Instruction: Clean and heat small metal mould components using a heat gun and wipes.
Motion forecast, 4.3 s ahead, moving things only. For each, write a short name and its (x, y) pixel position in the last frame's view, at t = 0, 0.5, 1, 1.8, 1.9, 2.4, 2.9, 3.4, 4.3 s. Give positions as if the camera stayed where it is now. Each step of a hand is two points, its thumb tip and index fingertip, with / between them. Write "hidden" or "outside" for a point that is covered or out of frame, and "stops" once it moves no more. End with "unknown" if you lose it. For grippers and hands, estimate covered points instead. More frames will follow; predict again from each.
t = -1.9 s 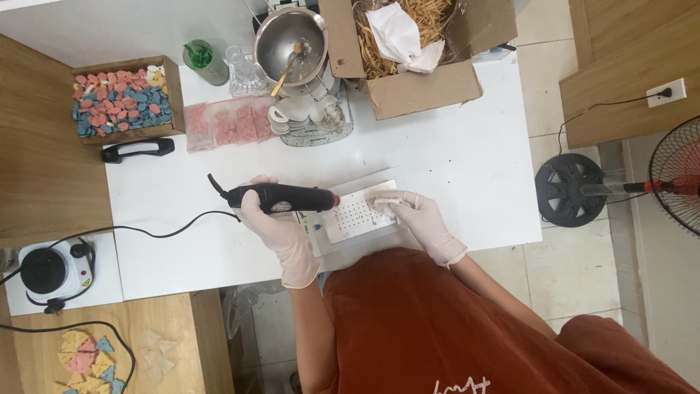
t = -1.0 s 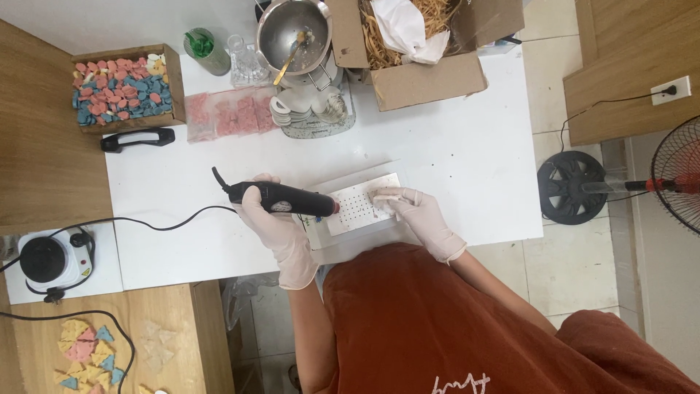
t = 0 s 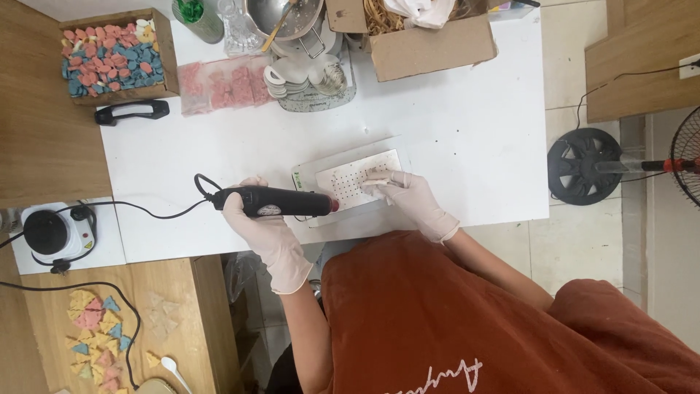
black heat gun with red nozzle: (278, 201) (279, 195) (249, 206) (228, 217) (228, 215) (224, 216) (240, 208) (254, 200) (259, 191)
crumpled white wipe: (374, 184) (371, 181) (318, 184) (318, 182) (316, 172) (315, 170) (357, 215) (370, 193) (390, 191)
left hand: (233, 198)/(244, 185) (235, 189)/(243, 178) (200, 208)/(210, 196) (177, 228)/(187, 214) (176, 225)/(188, 208) (173, 226)/(183, 209) (189, 216)/(198, 201) (204, 203)/(212, 190) (212, 197)/(224, 180)
right hand: (379, 185)/(367, 180) (377, 181)/(364, 176) (330, 198)/(322, 189) (340, 194)/(314, 187) (336, 185)/(312, 175) (334, 185)/(314, 176) (364, 217)/(346, 213) (383, 187)/(359, 179) (393, 196)/(389, 191)

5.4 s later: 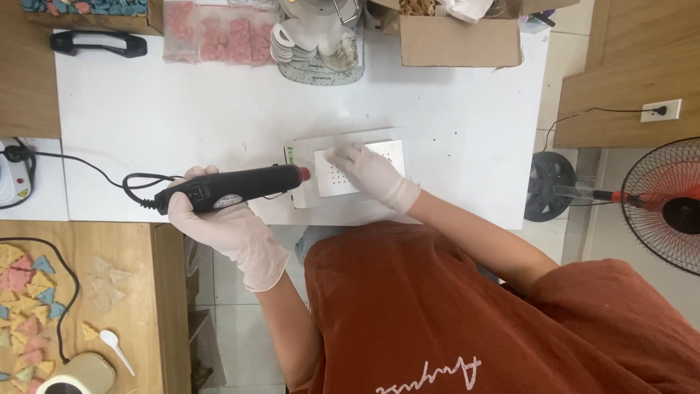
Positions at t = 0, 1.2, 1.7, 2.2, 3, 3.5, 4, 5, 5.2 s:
black heat gun with red nozzle: (234, 187) (238, 189) (298, 145) (318, 152) (314, 124) (300, 120) (296, 117) (311, 123) (321, 126)
crumpled white wipe: (334, 154) (336, 177) (411, 173) (451, 168) (449, 172) (375, 137) (351, 150) (468, 133) (490, 151)
left hand: (175, 200)/(181, 178) (179, 200)/(188, 181) (243, 145)/(250, 128) (268, 149)/(275, 134) (276, 109)/(285, 97) (253, 111)/(265, 94) (243, 109)/(264, 94) (260, 111)/(270, 98) (275, 113)/(287, 100)
right hand: (348, 172)/(328, 156) (348, 189)/(329, 176) (414, 186)/(411, 173) (458, 177)/(450, 164) (450, 178)/(449, 167) (373, 151)/(368, 132) (356, 161)/(348, 146) (467, 138)/(467, 127) (489, 148)/(491, 144)

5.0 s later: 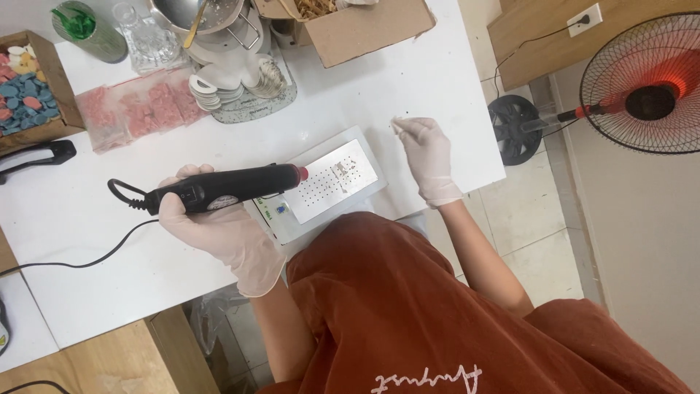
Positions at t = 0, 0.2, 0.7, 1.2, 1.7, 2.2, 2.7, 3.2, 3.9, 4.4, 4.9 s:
black heat gun with red nozzle: (227, 186) (240, 185) (256, 189) (263, 191) (268, 191) (270, 192) (269, 192) (265, 193) (233, 205) (217, 206) (219, 200)
crumpled white wipe: (398, 128) (424, 137) (420, 141) (417, 149) (415, 154) (419, 158) (416, 157) (416, 157) (326, 180) (315, 176) (312, 175)
left hand: (168, 198)/(176, 180) (185, 193)/(196, 174) (205, 189)/(212, 172) (214, 191)/(221, 174) (219, 191)/(226, 175) (219, 191)/(226, 175) (218, 191)/(225, 175) (210, 196)/(226, 178) (172, 217)/(181, 197) (160, 224)/(169, 198) (154, 218)/(166, 194)
right hand: (398, 133)/(394, 123) (422, 135)/(423, 129) (426, 144)/(420, 135) (423, 150)/(415, 142) (419, 154)/(411, 149) (423, 155)/(413, 150) (427, 153)/(410, 148) (424, 156)/(410, 146) (338, 194)/(323, 178) (326, 188)/(310, 175) (320, 187)/(306, 176)

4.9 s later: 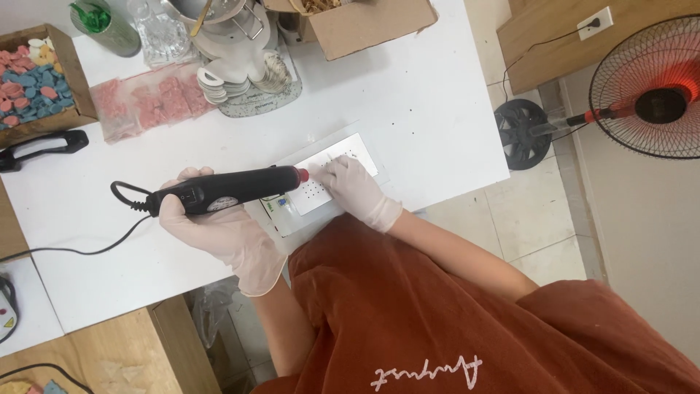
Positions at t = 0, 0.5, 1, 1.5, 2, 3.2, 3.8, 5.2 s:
black heat gun with red nozzle: (229, 188) (272, 169) (280, 166) (292, 168) (297, 169) (287, 167) (298, 170) (237, 183)
crumpled white wipe: (319, 172) (399, 194) (402, 182) (400, 183) (403, 182) (404, 184) (401, 185) (350, 185)
left hand: (167, 202)/(180, 181) (219, 174)/(226, 155) (230, 171)/(245, 152) (244, 167)/(252, 150) (252, 166)/(259, 151) (234, 175)/(242, 158) (249, 168)/(257, 151) (178, 198)/(187, 182)
right hand: (326, 183)/(313, 173) (399, 198)/(395, 187) (411, 186)/(411, 180) (409, 188)/(408, 181) (411, 185)/(411, 178) (411, 185)/(410, 179) (409, 188)/(408, 181) (356, 195)/(345, 187)

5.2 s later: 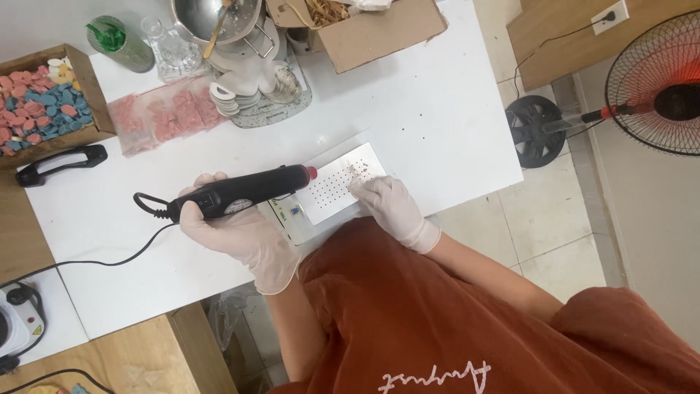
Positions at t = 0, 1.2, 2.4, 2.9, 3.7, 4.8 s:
black heat gun with red nozzle: (244, 189) (286, 177) (294, 180) (288, 180) (295, 174) (292, 180)
crumpled white wipe: (358, 187) (408, 165) (430, 167) (433, 156) (422, 166) (424, 170)
left hand: (186, 206)/(195, 189) (235, 184)/(243, 166) (245, 187)/(251, 169) (239, 188)/(244, 169) (247, 181)/(251, 163) (245, 186)/(251, 168)
right hand: (363, 197)/(352, 189) (422, 167)/(405, 150) (421, 168)/(423, 162) (437, 150)/(417, 157) (434, 174)/(424, 149) (433, 167)/(422, 165)

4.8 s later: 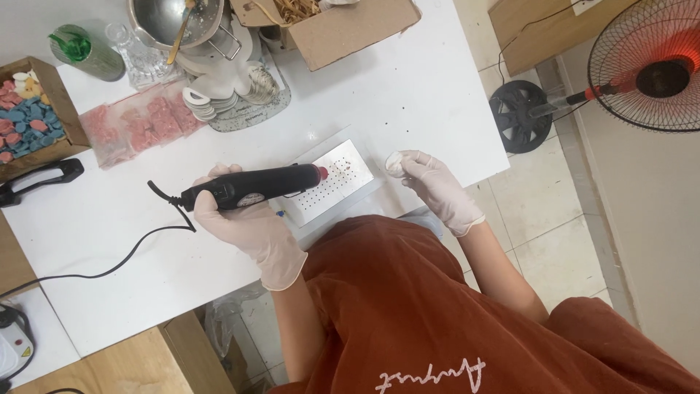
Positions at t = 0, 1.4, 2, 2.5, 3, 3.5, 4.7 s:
black heat gun with red nozzle: (255, 185) (207, 204) (219, 195) (260, 182) (239, 195) (234, 194) (230, 207)
crumpled white wipe: (396, 165) (334, 205) (347, 211) (374, 181) (328, 158) (355, 192) (353, 164)
left hand: (204, 195)/(211, 176) (149, 226)/(158, 204) (161, 214)/(169, 195) (210, 187)/(218, 170) (188, 207)/(195, 188) (183, 206)/(190, 188) (176, 221)/(183, 201)
right hand: (405, 161)/(394, 160) (340, 211)/(329, 206) (355, 220)/(344, 216) (380, 190)/(378, 176) (331, 165)/(323, 164) (358, 199)/(351, 198) (359, 165)/(356, 164)

